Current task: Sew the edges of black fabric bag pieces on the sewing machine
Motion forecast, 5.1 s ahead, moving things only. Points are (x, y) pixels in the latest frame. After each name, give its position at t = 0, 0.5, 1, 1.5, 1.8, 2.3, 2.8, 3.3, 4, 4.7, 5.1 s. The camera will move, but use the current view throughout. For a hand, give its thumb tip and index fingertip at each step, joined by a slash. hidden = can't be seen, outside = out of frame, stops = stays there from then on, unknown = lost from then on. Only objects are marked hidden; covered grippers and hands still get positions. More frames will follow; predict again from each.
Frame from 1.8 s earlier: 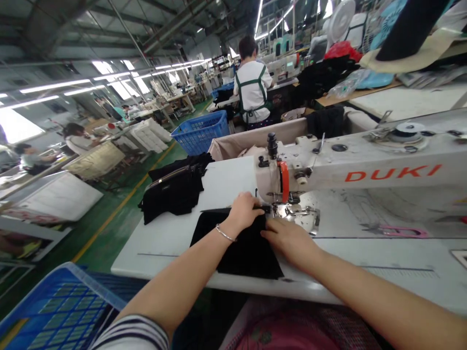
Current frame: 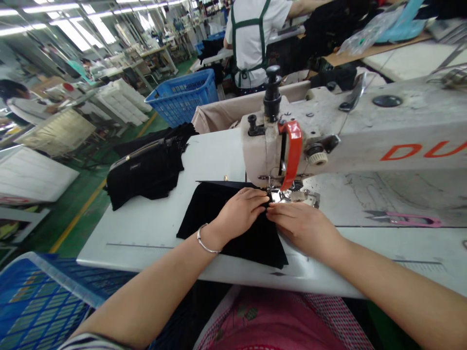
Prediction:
black fabric bag piece with zipper: (231, 221) (229, 215) (234, 218) (233, 217) (231, 216) (231, 216) (230, 207) (230, 206) (231, 208) (230, 196) (229, 178)
left hand: (267, 215)/(273, 202) (245, 252)/(271, 231) (246, 233)/(255, 220) (250, 244)/(267, 229) (261, 252)/(277, 235) (264, 250)/(281, 233) (262, 237)/(279, 221) (262, 239)/(277, 231) (272, 255)/(282, 251) (267, 235)/(274, 235) (265, 207)/(271, 207)
right hand: (281, 224)/(267, 219) (293, 206)/(295, 204) (286, 270)/(281, 251) (288, 274)/(276, 272) (288, 273)/(278, 275) (288, 271)/(276, 271) (282, 251)/(276, 252) (283, 255)/(278, 257) (290, 265)/(279, 263) (286, 250)/(274, 240) (281, 225)/(274, 212)

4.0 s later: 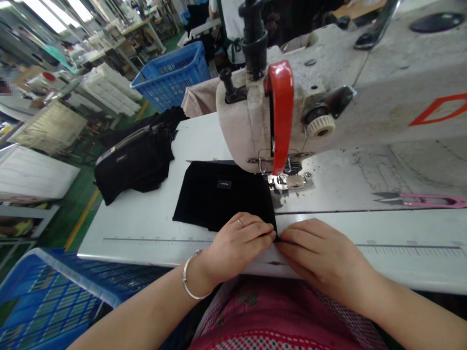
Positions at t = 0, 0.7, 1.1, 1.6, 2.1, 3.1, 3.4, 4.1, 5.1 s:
black fabric bag piece with zipper: (224, 196) (222, 184) (221, 165) (218, 154) (209, 162) (246, 246) (225, 242) (234, 245) (235, 247)
left hand: (269, 244)/(279, 239) (264, 223)/(271, 223) (262, 194)/(268, 193) (259, 179)/(264, 180) (251, 176)/(262, 174) (270, 307)/(287, 255) (190, 263)/(209, 240) (275, 340)/(288, 323) (272, 332)/(281, 324)
right hand: (287, 254)/(277, 251) (284, 238)/(271, 228) (279, 211)/(271, 198) (276, 203)/(271, 191) (286, 198)/(286, 193) (281, 211)/(280, 214) (268, 222)/(266, 208) (283, 315)/(285, 321) (283, 331)/outside

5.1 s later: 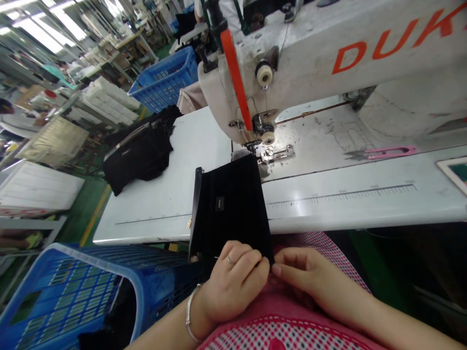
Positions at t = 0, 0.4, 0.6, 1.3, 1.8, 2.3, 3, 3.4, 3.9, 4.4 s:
black fabric bag piece with zipper: (230, 212) (231, 212) (230, 209) (228, 176) (226, 159) (221, 145) (218, 135) (215, 138) (239, 217) (230, 208)
left hand: (263, 270)/(271, 265) (265, 264)/(271, 258) (265, 259)/(269, 257) (256, 221)/(266, 217) (252, 193)/(261, 191) (248, 167)/(257, 167) (246, 157)/(253, 160) (242, 164)/(249, 158) (250, 184)/(260, 170) (244, 182)/(257, 168)
right hand: (273, 270)/(284, 284) (296, 276)/(276, 269) (292, 270)/(273, 264) (278, 221)/(265, 217) (276, 198)/(261, 191) (268, 173)/(261, 167) (267, 169)/(261, 167) (275, 162)/(272, 160) (275, 160)/(277, 161) (271, 179)/(258, 179)

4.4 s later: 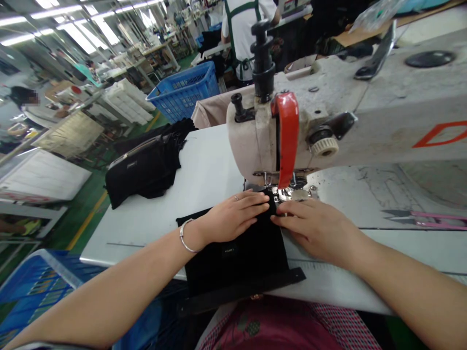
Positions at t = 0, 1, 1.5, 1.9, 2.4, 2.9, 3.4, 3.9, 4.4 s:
black fabric bag piece with zipper: (237, 253) (233, 236) (231, 234) (230, 207) (228, 186) (229, 176) (230, 185) (227, 178) (227, 176)
left hand: (256, 220)/(272, 207) (281, 294)/(284, 264) (285, 295)/(285, 263) (274, 255)/(277, 234) (270, 220)/(272, 209) (263, 210)/(267, 207) (268, 212)/(273, 213) (268, 200)/(271, 200) (267, 197)/(270, 198)
right hand: (289, 224)/(273, 221) (313, 275)/(325, 291) (295, 242)/(277, 242) (292, 230)/(274, 224) (290, 217)/(276, 207) (293, 201)/(298, 202) (285, 217)/(281, 217) (284, 208)/(280, 206) (284, 205)/(279, 203)

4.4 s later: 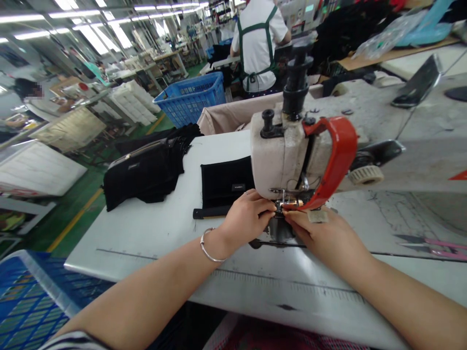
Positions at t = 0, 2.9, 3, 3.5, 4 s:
black fabric bag piece with zipper: (143, 170) (99, 179) (121, 234) (206, 317) outside
left hand: (273, 211)/(276, 212) (135, 177)/(144, 176) (178, 227)/(183, 212) (216, 268)/(211, 254) (199, 321)/(208, 285)
right hand: (292, 221)/(286, 218) (282, 258)/(272, 248) (281, 260)/(270, 248) (267, 280)/(258, 263) (259, 317)/(258, 308)

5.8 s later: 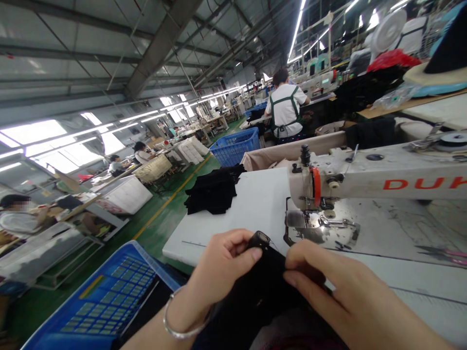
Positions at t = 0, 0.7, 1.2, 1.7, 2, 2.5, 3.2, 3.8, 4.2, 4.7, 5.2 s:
black fabric bag piece with zipper: (255, 290) (266, 231) (274, 238) (275, 239) (275, 236) (275, 233) (277, 230) (275, 232) (275, 230) (275, 222) (276, 223)
left hand: (263, 251)/(264, 250) (301, 211)/(300, 209) (305, 226)/(310, 223) (306, 227)/(312, 225) (306, 226)/(312, 223) (314, 283)/(316, 239) (290, 247)/(302, 243) (307, 267)/(322, 256) (308, 265)/(321, 256) (308, 263)/(318, 260) (307, 265)/(320, 266)
right hand: (293, 277)/(290, 285) (310, 233)/(302, 235) (318, 239)/(307, 235) (319, 242)/(308, 237) (319, 241)/(308, 236) (351, 251)/(321, 236) (330, 287)/(321, 270) (331, 286)/(322, 285) (330, 278)/(320, 279) (329, 278)/(320, 273) (329, 276)/(321, 275)

